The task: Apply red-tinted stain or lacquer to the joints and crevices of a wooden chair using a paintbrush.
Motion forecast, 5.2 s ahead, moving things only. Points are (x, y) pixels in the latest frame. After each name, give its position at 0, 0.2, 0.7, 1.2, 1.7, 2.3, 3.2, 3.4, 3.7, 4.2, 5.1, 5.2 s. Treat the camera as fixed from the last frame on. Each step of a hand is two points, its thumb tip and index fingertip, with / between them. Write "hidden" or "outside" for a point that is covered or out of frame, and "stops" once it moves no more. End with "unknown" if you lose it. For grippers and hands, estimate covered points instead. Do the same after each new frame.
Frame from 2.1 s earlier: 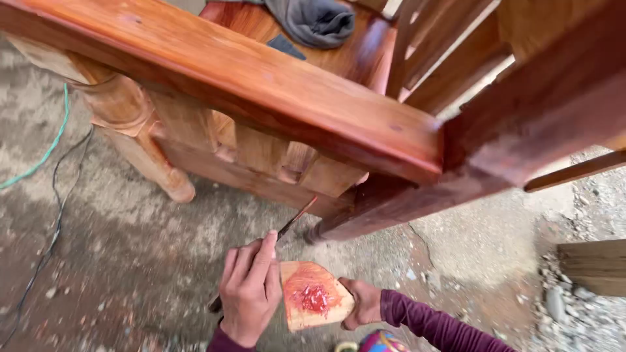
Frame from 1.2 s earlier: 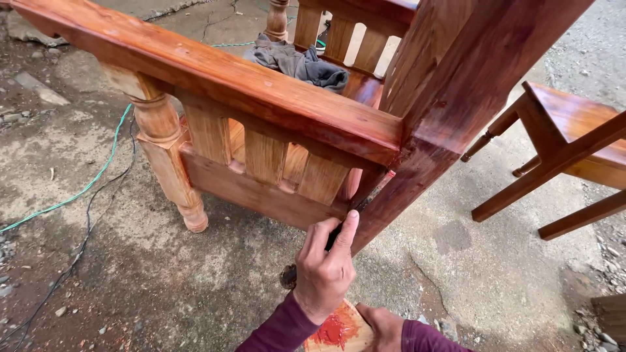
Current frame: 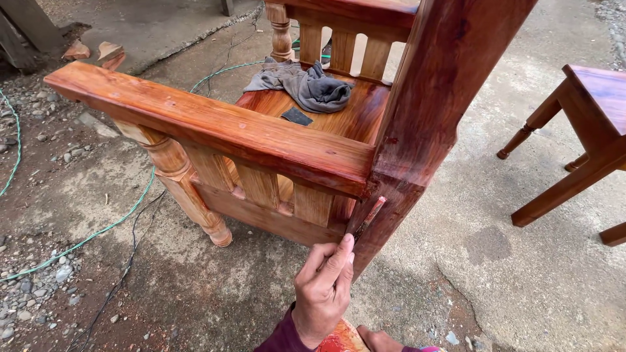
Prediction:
chisel-like tool with black wrapped handle: (350, 242) (351, 240) (350, 241) (352, 259) (348, 245) (334, 233) (332, 241) (327, 235) (328, 234) (334, 226) (310, 226) (280, 228)
wooden palette with red paste: (337, 344) (337, 343) (334, 349) (359, 336) (371, 337) (367, 339) (361, 334) (360, 332) (361, 334) stops
left hand: (351, 259)/(350, 234) (353, 256)/(352, 232) (353, 252)/(354, 231) (353, 267)/(360, 239) (357, 248)/(360, 224) (332, 245)/(350, 219) (331, 246)/(354, 223) (330, 245)/(345, 221) (333, 240)/(344, 218) (333, 234)/(349, 211) (307, 225)/(318, 212) (293, 227)/(320, 213)
right hand: (356, 347)/(356, 337) (359, 346)/(357, 338) outside/(358, 342) outside/(372, 329) outside/(385, 328) outside/(386, 333) outside/(375, 326) outside/(374, 324) outside/(375, 327) outside/(378, 326) outside/(378, 328) outside/(380, 331)

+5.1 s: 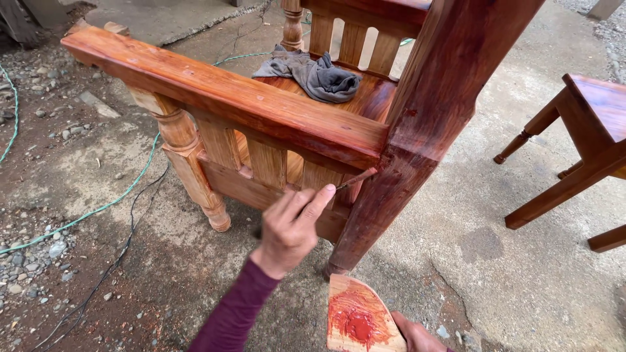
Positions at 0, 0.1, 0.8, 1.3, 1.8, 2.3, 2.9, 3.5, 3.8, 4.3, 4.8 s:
chisel-like tool with black wrapped handle: (315, 200) (287, 197) (314, 109) (332, 86) (354, 72) (260, 250) (230, 338) (249, 348) (252, 344) (250, 344) (261, 267)
wooden palette with red paste: (360, 318) (360, 320) (341, 314) (340, 314) (333, 315) (335, 297) (327, 284) (322, 275) stops
left hand: (312, 201)/(324, 186) (299, 198)/(327, 184) (378, 168)/(366, 163) (376, 161)/(366, 163) (386, 152)/(375, 150) (278, 254)/(300, 222) (274, 330)/(278, 306) (287, 328)/(287, 307) (292, 316)/(286, 308) (296, 326)/(292, 322) (274, 275)/(301, 245)
right hand: (378, 344)/(374, 313) (379, 343)/(376, 316) (373, 351)/(363, 320) outside/(362, 323) outside/(353, 320) (356, 344)/(351, 305) (339, 339)/(341, 295) (329, 329)/(336, 288) (325, 329)/(334, 289) (324, 327)/(334, 286) (330, 326)/(335, 286)

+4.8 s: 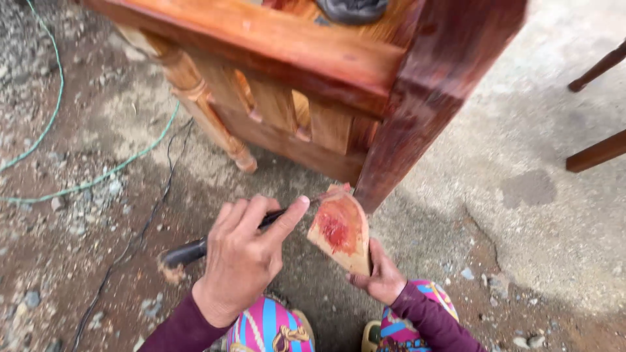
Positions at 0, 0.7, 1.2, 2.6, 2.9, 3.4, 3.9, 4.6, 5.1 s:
chisel-like tool with black wrapped handle: (262, 223) (245, 132) (261, 114) (260, 84) (259, 107) (262, 116) (246, 146) (264, 134) (265, 116)
left hand: (278, 230)/(303, 199) (331, 147)/(328, 124) (352, 141)/(338, 126) (354, 134)/(338, 123) (345, 146)/(336, 128) (342, 143)/(332, 126) (338, 154)/(322, 130) (347, 144)/(334, 125) (350, 141)/(335, 124)

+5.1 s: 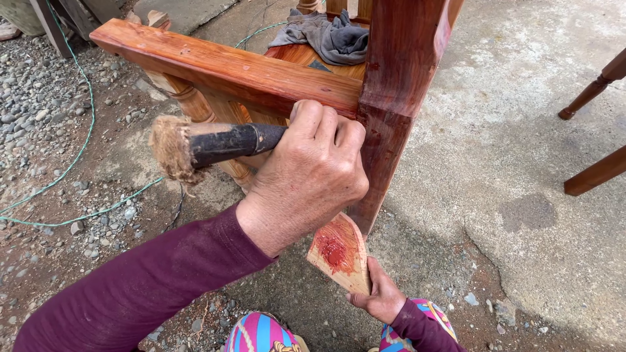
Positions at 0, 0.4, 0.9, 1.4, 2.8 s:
chisel-like tool with black wrapped handle: (264, 138) (227, 181) (255, 169) (258, 160) (214, 239)
wooden palette with red paste: (339, 252) (339, 251) (340, 252) (339, 253) (330, 264)
left hand: (337, 159)/(324, 144) (311, 171)/(298, 160) (327, 172)/(313, 156) (335, 168)/(323, 150) (230, 225)/(243, 197)
right hand: (346, 296)/(352, 260) (345, 296)/(352, 258) (346, 296)/(352, 259) (345, 296)/(351, 259) (342, 321)/(343, 270)

